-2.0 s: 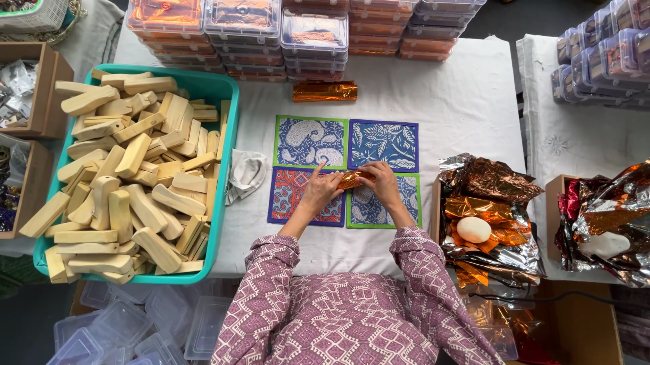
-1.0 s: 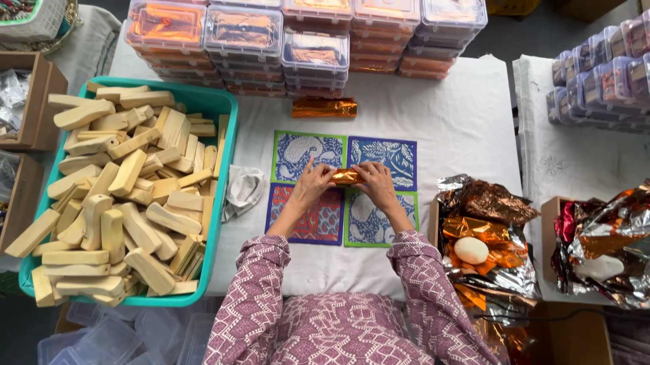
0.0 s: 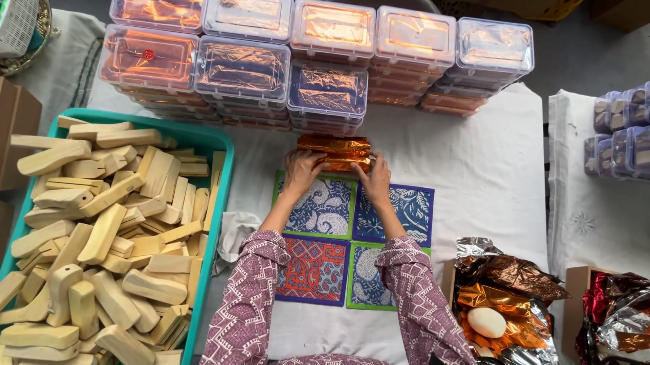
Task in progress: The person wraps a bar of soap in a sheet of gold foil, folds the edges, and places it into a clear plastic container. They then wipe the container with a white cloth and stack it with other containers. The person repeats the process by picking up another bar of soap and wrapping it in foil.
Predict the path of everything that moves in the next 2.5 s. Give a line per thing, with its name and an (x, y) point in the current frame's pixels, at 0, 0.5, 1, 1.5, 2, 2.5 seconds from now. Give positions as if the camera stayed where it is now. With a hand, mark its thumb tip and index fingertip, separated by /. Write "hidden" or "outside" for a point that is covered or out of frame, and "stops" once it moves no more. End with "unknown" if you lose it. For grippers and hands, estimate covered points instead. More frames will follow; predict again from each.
gold foil-wrapped bar: (340, 163) (334, 161) (340, 178) stops
left hand: (328, 165)/(325, 154) (308, 166)/(297, 159) (357, 312)/(350, 284) (363, 323)/(355, 291) (361, 318)/(364, 298) (363, 319)/(364, 299)
right hand: (351, 165)/(366, 153) (356, 160)/(376, 149) (353, 282)/(368, 261) (370, 346)/(372, 319) outside outside

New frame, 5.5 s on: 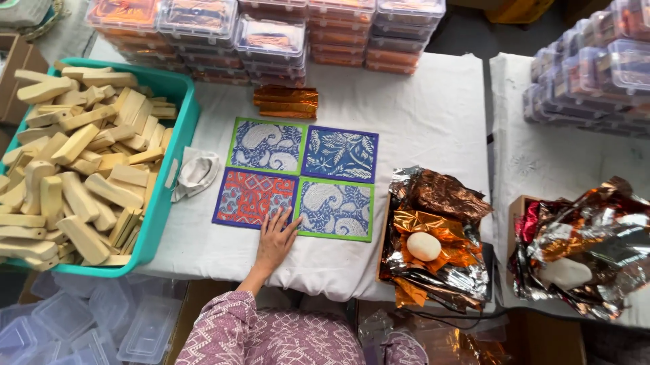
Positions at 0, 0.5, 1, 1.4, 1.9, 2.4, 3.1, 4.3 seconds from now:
clear plastic container with hinged lid: hidden hidden (336, 313) (288, 198) (297, 184) (291, 186) (281, 191) (297, 191)
left hand: (297, 231)/(301, 215) (297, 231)/(300, 216) (292, 231)/(295, 216) (259, 227)/(247, 217) (262, 203)/(256, 191) (280, 167)/(279, 163) (280, 175)/(279, 167) (296, 213)/(287, 200)

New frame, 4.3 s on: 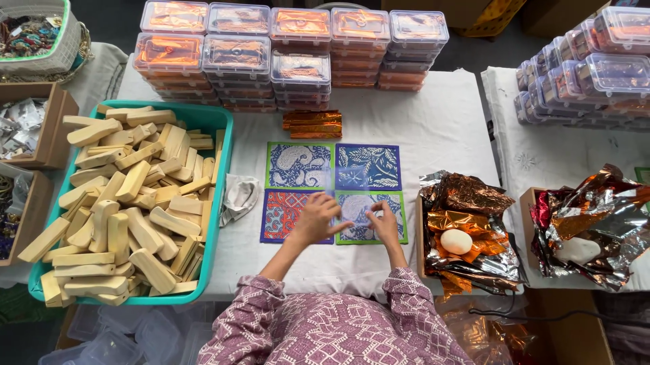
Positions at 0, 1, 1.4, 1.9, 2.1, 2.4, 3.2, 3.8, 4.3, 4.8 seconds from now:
clear plastic container with hinged lid: (348, 203) (335, 182) (335, 182) (333, 175) stops
white wiping cloth: (240, 197) (243, 195) (240, 191) (317, 199) (342, 202) (352, 194) (334, 197) (332, 198) (347, 204) (339, 202)
left hand: (350, 224)/(338, 213) (258, 207)/(245, 197) (247, 201)/(241, 198) (318, 185)/(315, 182) (334, 182)/(332, 184) (338, 179)/(338, 183) (332, 195)/(327, 182) (339, 188)/(327, 182) (345, 214)/(339, 197) (333, 200)/(325, 196)
right hand: (367, 212)/(372, 207) (355, 201)/(361, 191) (352, 202)/(364, 188) (349, 184)/(352, 173) (353, 183)/(338, 190) (372, 178)/(360, 166) (358, 196)/(353, 186) (351, 194)/(343, 187) (353, 190)/(337, 180) (356, 181)/(344, 176)

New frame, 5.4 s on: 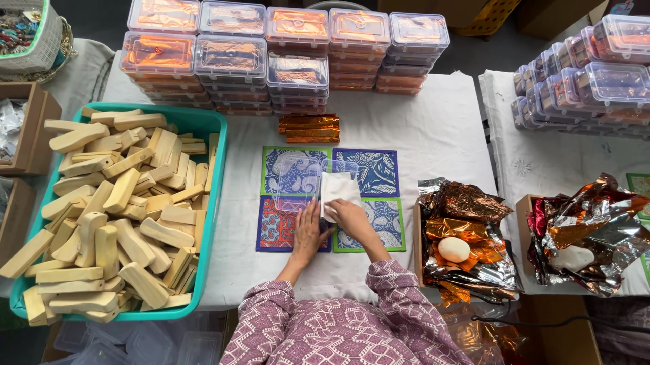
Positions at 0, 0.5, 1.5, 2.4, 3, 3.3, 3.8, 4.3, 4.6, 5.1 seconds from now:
clear plastic container with hinged lid: (328, 187) (328, 184) (327, 185) (327, 186) (328, 185) (313, 177) (334, 185) (332, 186) (333, 189) (337, 191)
white wiping cloth: (339, 193) (338, 190) (339, 182) (339, 175) (341, 189) (329, 206) (332, 202) (350, 189) (348, 194) (336, 211)
left hand: (334, 227)/(318, 200) (327, 218)/(316, 196) (324, 214)/(316, 196) (325, 216)/(316, 197) (326, 211)/(301, 207) (309, 201)/(293, 192) (308, 197)/(311, 190) (312, 196)/(312, 190) (335, 228)/(304, 199) (331, 230)/(310, 197)
right hand: (328, 211)/(327, 204) (325, 208)/(320, 196) (330, 195)/(322, 188) (326, 186)/(321, 184) (332, 201)/(328, 196) (323, 213)/(323, 200) (319, 214)/(312, 200) (349, 199)/(346, 190) (348, 200)/(345, 197) (338, 220)/(331, 215)

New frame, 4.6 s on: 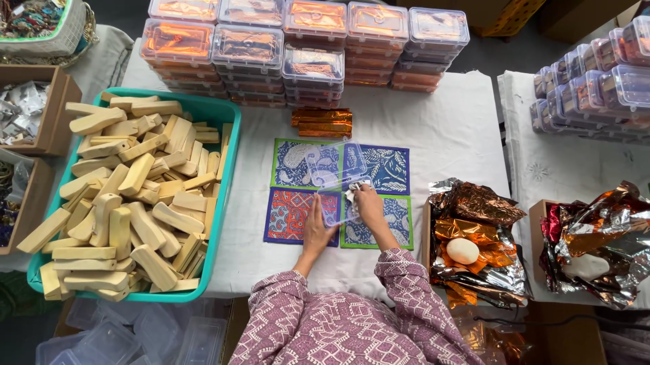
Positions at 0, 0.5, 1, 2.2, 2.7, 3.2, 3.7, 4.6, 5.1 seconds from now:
white wiping cloth: (356, 191) (344, 208) (331, 199) (332, 202) (354, 203) (333, 200) (358, 200) (335, 195) (333, 205)
right hand: (357, 197)/(354, 193) (345, 217)/(339, 211) (332, 202)/(326, 195) (331, 204)/(327, 199) (354, 200)/(357, 193) (333, 208)/(327, 198) (361, 209)/(362, 209) (335, 207)/(330, 199) (338, 215)/(332, 215)

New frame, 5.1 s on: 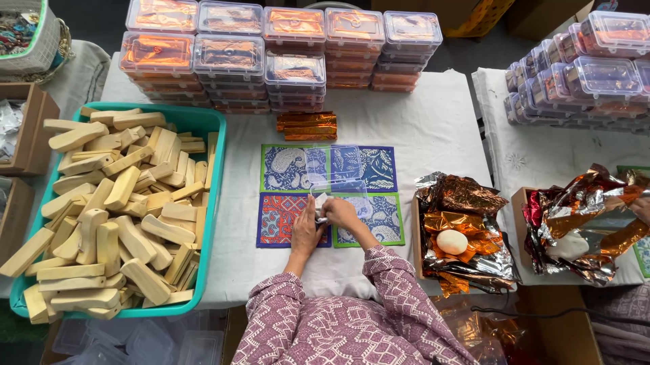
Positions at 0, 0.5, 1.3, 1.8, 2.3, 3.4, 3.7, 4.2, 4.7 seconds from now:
gold foil-wrapped bar: (310, 135) (310, 135) (310, 135) (310, 135) (314, 129) (318, 158) (335, 182) (335, 190) (338, 201)
white wiping cloth: (323, 206) (334, 199) (236, 197) (235, 202) stops
left hand: (326, 225)/(309, 196) (329, 227)/(308, 195) (261, 211)/(250, 197) (302, 153)/(302, 147) (305, 136)/(308, 124) (319, 169)/(307, 162) (338, 192)/(330, 187) (337, 200)/(330, 192) (320, 194)/(317, 188)
right hand: (328, 214)/(323, 215) (342, 200)/(340, 194) (339, 226)/(335, 217) (336, 215)/(332, 211) (335, 217)/(332, 214) (336, 204)/(338, 192) (346, 194)/(345, 187) (347, 198)/(345, 196) (352, 199)/(351, 199)

